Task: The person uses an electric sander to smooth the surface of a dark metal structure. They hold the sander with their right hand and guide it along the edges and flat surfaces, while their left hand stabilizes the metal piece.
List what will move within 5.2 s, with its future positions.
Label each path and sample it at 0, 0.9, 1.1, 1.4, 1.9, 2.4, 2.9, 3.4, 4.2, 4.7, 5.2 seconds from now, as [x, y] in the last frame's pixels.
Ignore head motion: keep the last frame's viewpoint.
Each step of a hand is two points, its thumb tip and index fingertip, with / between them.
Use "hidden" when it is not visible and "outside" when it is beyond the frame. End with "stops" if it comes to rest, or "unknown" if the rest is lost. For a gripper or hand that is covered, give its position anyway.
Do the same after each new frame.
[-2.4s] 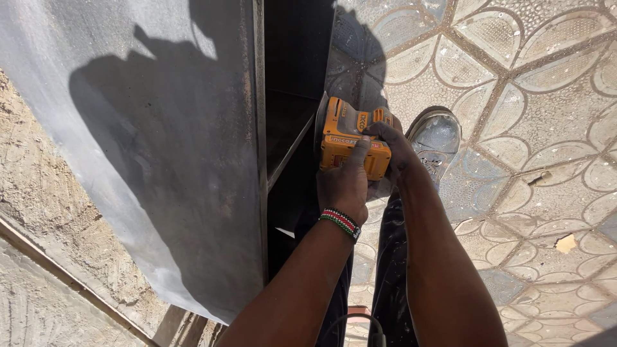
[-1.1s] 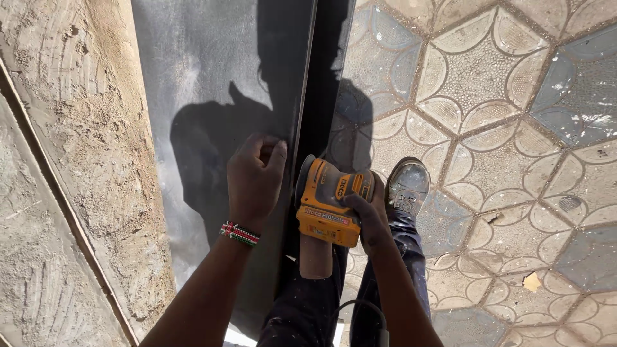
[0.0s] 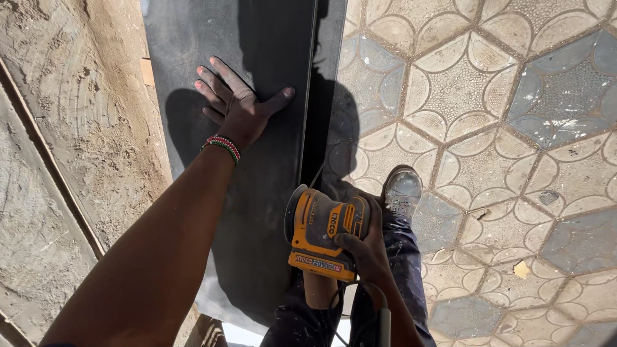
orange cordless orbital sander: [326, 231] [349, 126] [339, 170] [345, 135] [334, 215] [344, 146] [330, 213] [354, 102] [359, 112] [384, 23] [371, 39]
left hand: [295, 91]/[212, 59] [296, 88]/[215, 57] [295, 89]/[213, 59] [295, 88]/[213, 58] [297, 90]/[215, 58] [297, 86]/[215, 56] [292, 86]/[215, 60] [292, 76]/[219, 57] [269, 25]/[215, 36] outside outside
right hand: [340, 236]/[357, 197] [364, 138]/[397, 87] [353, 179]/[377, 133] [361, 148]/[391, 95] [347, 223]/[366, 175] [356, 161]/[390, 107] [343, 221]/[362, 179] [359, 102]/[399, 59] [375, 109]/[399, 68] [413, 16]/outside [396, 32]/[406, 10]

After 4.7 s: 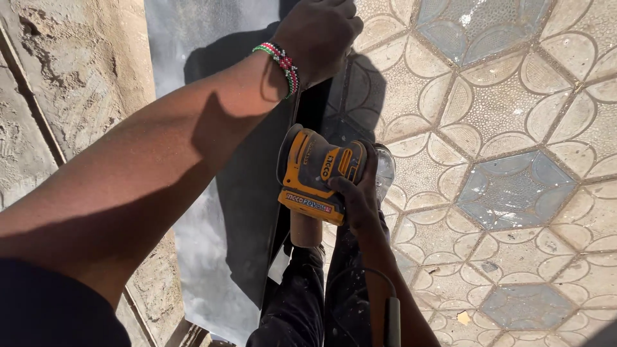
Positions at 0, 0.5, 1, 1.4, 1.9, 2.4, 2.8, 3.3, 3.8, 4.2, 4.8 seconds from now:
orange cordless orbital sander: [318, 174] [307, 185] [302, 188] [286, 179] [258, 189] [257, 167] [274, 138] [305, 94] [304, 92] [303, 102] [275, 159]
left hand: [338, 42]/[344, 36] [281, 28]/outside [283, 59]/outside [271, 55]/outside [249, 66]/outside [271, 57]/outside outside outside outside outside outside
right hand: [334, 183]/[357, 143] [319, 194]/[342, 156] [316, 193]/[340, 154] [297, 186]/[326, 145] [266, 192]/[299, 154] [268, 178]/[303, 142] [286, 148]/[325, 111] [318, 105]/[350, 76] [316, 103]/[351, 71] [315, 109]/[350, 77] [286, 167]/[320, 131]

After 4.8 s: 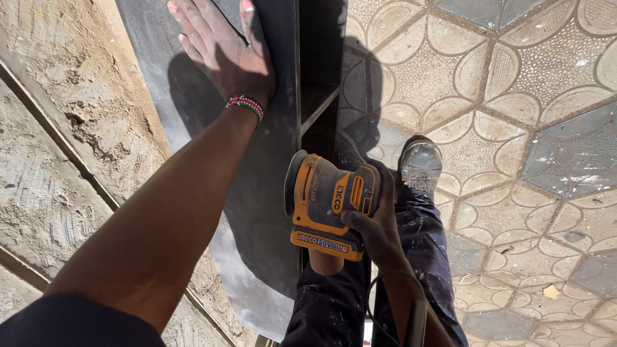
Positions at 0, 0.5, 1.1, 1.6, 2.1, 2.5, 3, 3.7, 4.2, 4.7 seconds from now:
orange cordless orbital sander: [332, 204] [343, 160] [354, 113] [351, 122] [342, 149] [330, 203] [350, 68] [330, 192] [357, 120] [352, 120]
left hand: [243, 6]/outside [246, 3]/outside [248, 1]/outside [254, 41]/[203, 35] outside [274, 8]/outside outside [269, 3]/outside [283, 0]/outside outside
right hand: [347, 214]/[370, 162] [358, 166]/[378, 126] [369, 122]/[401, 79] [366, 129]/[390, 88] [359, 161]/[384, 110] [344, 213]/[368, 163] [373, 83]/[406, 10] [347, 207]/[373, 153] [370, 127]/[398, 83] [370, 134]/[400, 86]

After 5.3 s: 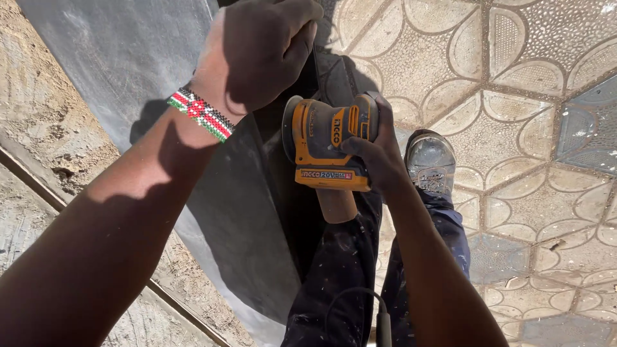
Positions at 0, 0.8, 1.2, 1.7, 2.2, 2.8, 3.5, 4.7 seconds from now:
orange cordless orbital sander: [331, 143] [349, 120] [340, 150] [354, 117] [356, 139] [358, 131] [345, 143] [353, 109]
left hand: [305, 28]/[308, 32] [302, 57]/[311, 51] [305, 54]/[317, 47] [313, 52]/[319, 47] [321, 50]/[316, 52] [313, 53]/[311, 57] [314, 59]/[316, 58] [311, 59]/[313, 59]
right hand: [347, 146]/[367, 97] [361, 119]/[375, 85] [356, 155]/[368, 107] [364, 113]/[376, 84] [365, 133]/[378, 112] [367, 124]/[376, 105] [361, 145]/[370, 103] [365, 109]/[376, 78]

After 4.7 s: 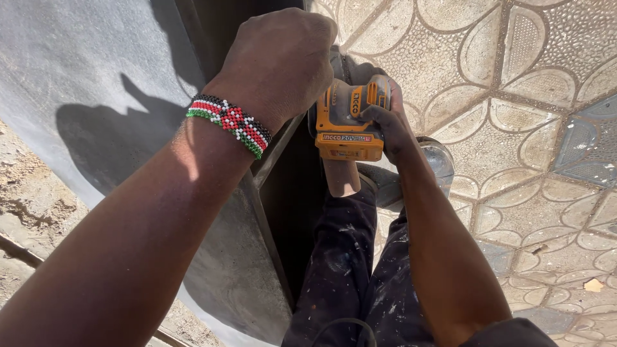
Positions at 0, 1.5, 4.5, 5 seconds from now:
orange cordless orbital sander: [351, 117] [358, 105] [341, 178] [355, 126]
left hand: [310, 61]/[312, 61] [334, 44]/[323, 54] [396, 4]/[350, 45] unknown
right hand: [366, 119]/[378, 81] [370, 112]/[394, 63] [363, 183]/[373, 122] [370, 122]/[379, 92]

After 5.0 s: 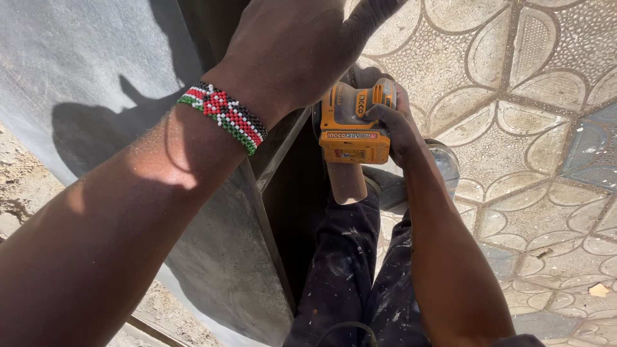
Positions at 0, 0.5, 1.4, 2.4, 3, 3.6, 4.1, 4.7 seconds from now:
orange cordless orbital sander: [355, 120] [353, 126] [302, 107] [281, 12] outside hidden outside hidden
right hand: [370, 116]/[380, 86] [370, 121]/[379, 92] [332, 105]/outside outside unknown

